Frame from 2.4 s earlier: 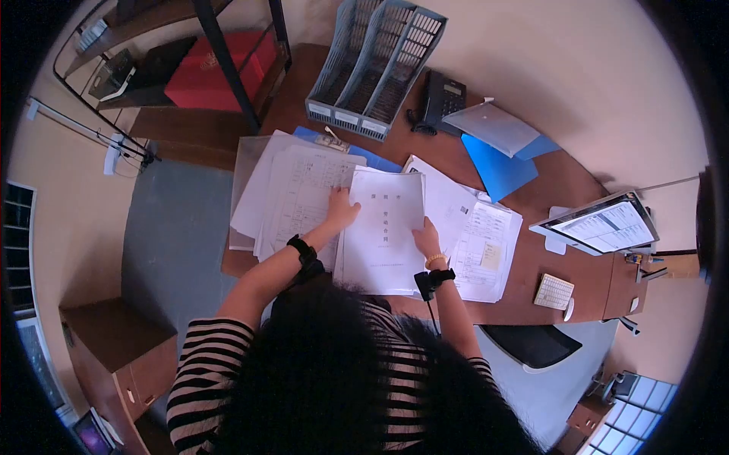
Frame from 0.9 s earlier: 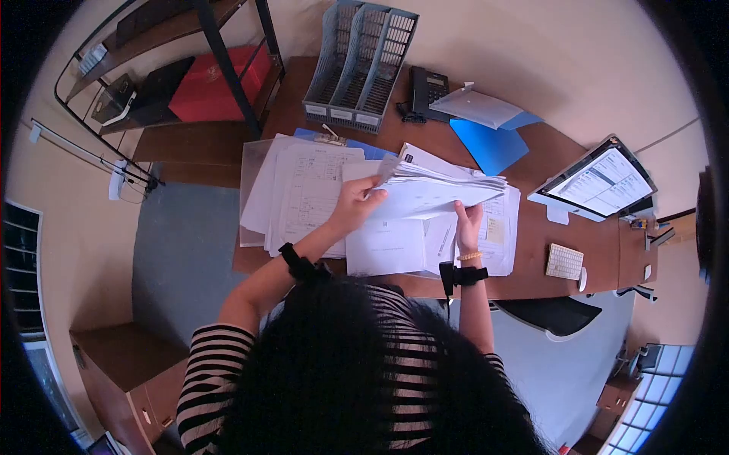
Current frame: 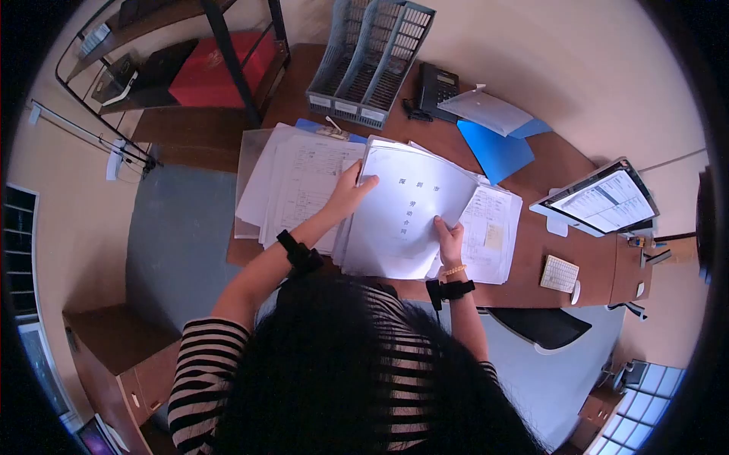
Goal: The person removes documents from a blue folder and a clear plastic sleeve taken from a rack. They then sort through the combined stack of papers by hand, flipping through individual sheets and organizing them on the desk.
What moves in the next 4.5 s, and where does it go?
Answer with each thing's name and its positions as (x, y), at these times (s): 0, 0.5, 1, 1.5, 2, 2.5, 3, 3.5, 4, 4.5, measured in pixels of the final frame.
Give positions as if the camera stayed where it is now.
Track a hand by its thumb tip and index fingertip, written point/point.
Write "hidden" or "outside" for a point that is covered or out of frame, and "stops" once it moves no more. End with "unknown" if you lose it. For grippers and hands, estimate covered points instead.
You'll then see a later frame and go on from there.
stack of white printed documents: (408, 213) (394, 217) (389, 218) (392, 221) (391, 220) (389, 222) (388, 222) (387, 221) stops
left hand: (376, 178)/(378, 168) (347, 196)/(349, 187) (348, 190)/(344, 182) (364, 200)/(359, 178) (364, 199)/(357, 175) (352, 187)/(351, 177) (353, 187)/(348, 176) (353, 192)/(352, 187) (352, 190)/(352, 187) (346, 189)/(349, 187)
right hand: (437, 217)/(434, 217) (423, 212)/(420, 211) (415, 215)/(420, 205) (418, 222)/(424, 212) (420, 224)/(423, 215) (417, 226)/(415, 215) (415, 220)/(419, 206) (416, 218)/(422, 204) (417, 218)/(420, 209) (416, 238)/(414, 225)

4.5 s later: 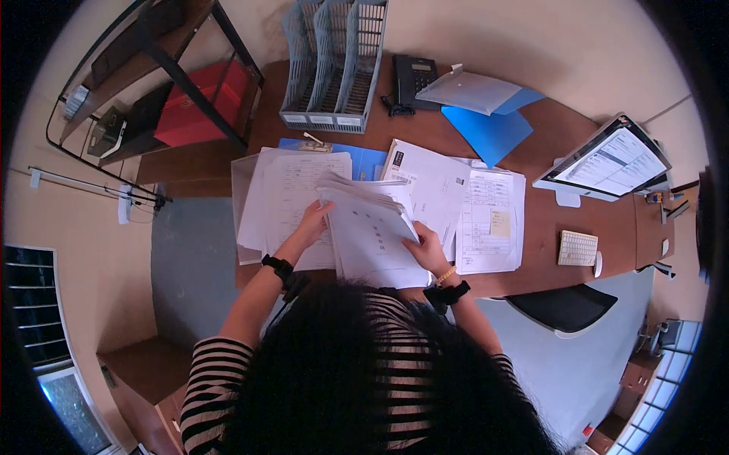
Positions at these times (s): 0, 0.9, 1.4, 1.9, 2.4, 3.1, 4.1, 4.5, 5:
stack of white printed documents: (371, 231) (382, 233) (380, 240) (379, 235) (385, 240) (384, 235) (387, 240) (381, 255) (396, 255)
left hand: (331, 203)/(335, 200) (304, 208)/(319, 201) (301, 212)/(327, 209) (308, 197)/(325, 199) (336, 186)/(345, 190) (348, 207)/(345, 202) (366, 205)/(365, 201) (348, 228)/(350, 210) (363, 254)/(366, 243)
right hand: (406, 241)/(403, 228) (418, 248)/(420, 240) (421, 258)/(423, 244) (422, 240)/(422, 238) (419, 226)/(420, 219) (420, 230)/(429, 216) (427, 244)/(428, 224) (427, 265)/(425, 243) (429, 260)/(445, 231)

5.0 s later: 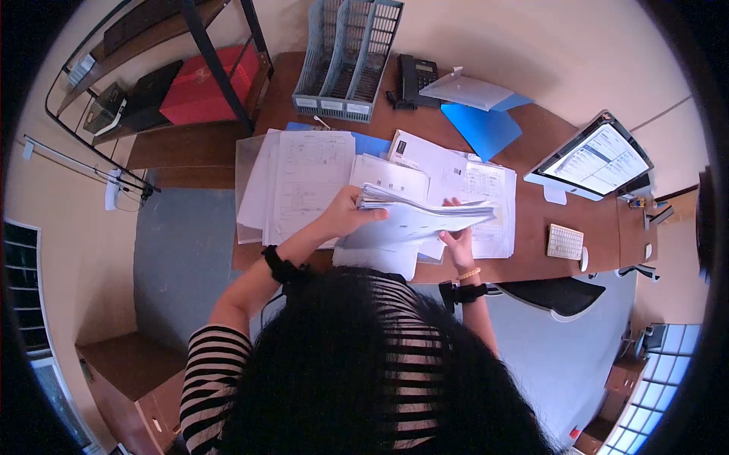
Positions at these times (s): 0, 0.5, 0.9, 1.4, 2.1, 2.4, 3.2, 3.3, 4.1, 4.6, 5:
stack of white printed documents: (412, 221) (392, 221) (395, 198) (391, 211) (387, 216) stops
left hand: (387, 212)/(388, 203) (366, 213)/(367, 196) (354, 162)/(357, 156) (366, 202)/(365, 195) (353, 186)/(347, 173) (354, 180)/(348, 171) (351, 185)/(347, 176) (352, 184)/(349, 175) (360, 188)/(354, 170) (348, 186)/(345, 172) (342, 192)/(346, 182)
right hand: (439, 230)/(452, 204) (408, 242)/(412, 227) (422, 215)/(420, 213) (417, 219)/(417, 216) (416, 225)/(416, 220) (417, 225)/(418, 215) (414, 222)/(419, 198) (415, 222)/(419, 200) (415, 221)/(426, 203) (416, 223)/(416, 214) (416, 237)/(418, 219)

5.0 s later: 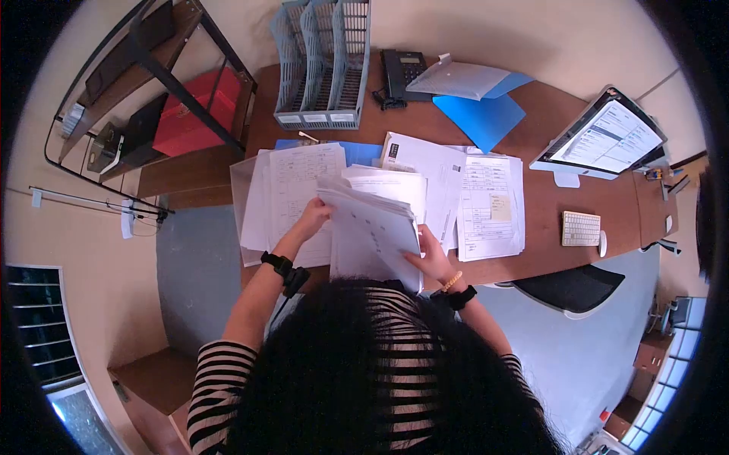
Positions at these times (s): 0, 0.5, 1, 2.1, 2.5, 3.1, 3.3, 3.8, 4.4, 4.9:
stack of white printed documents: (374, 232) (391, 243) (386, 231) (378, 225) (377, 225) (361, 237) (364, 240) (374, 239) stops
left hand: (333, 209)/(336, 198) (358, 232)/(359, 214) (346, 238)/(342, 225) (348, 209)/(344, 201) (348, 214)/(344, 200) (325, 208)/(327, 201) (327, 217)/(329, 204) (335, 243)/(342, 222) (336, 249)/(344, 226) (331, 252)/(340, 227)
right hand: (407, 253)/(407, 234) (419, 244)/(437, 219) (413, 247)/(420, 229) (407, 228)/(410, 214) (405, 227)/(409, 214) (390, 261)/(388, 243) (398, 256)/(400, 237) (419, 226)/(419, 216) (419, 230)/(413, 216) (421, 241)/(416, 236)

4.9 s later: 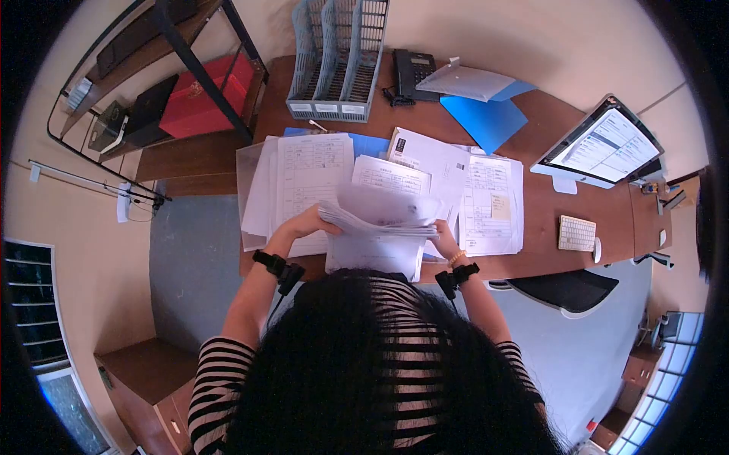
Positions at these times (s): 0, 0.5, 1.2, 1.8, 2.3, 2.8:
right hand: (425, 231)/(420, 227) (425, 239)/(418, 231) (427, 215)/(425, 207) (425, 237)/(421, 234) (433, 229)/(426, 221) (425, 225)/(422, 213)

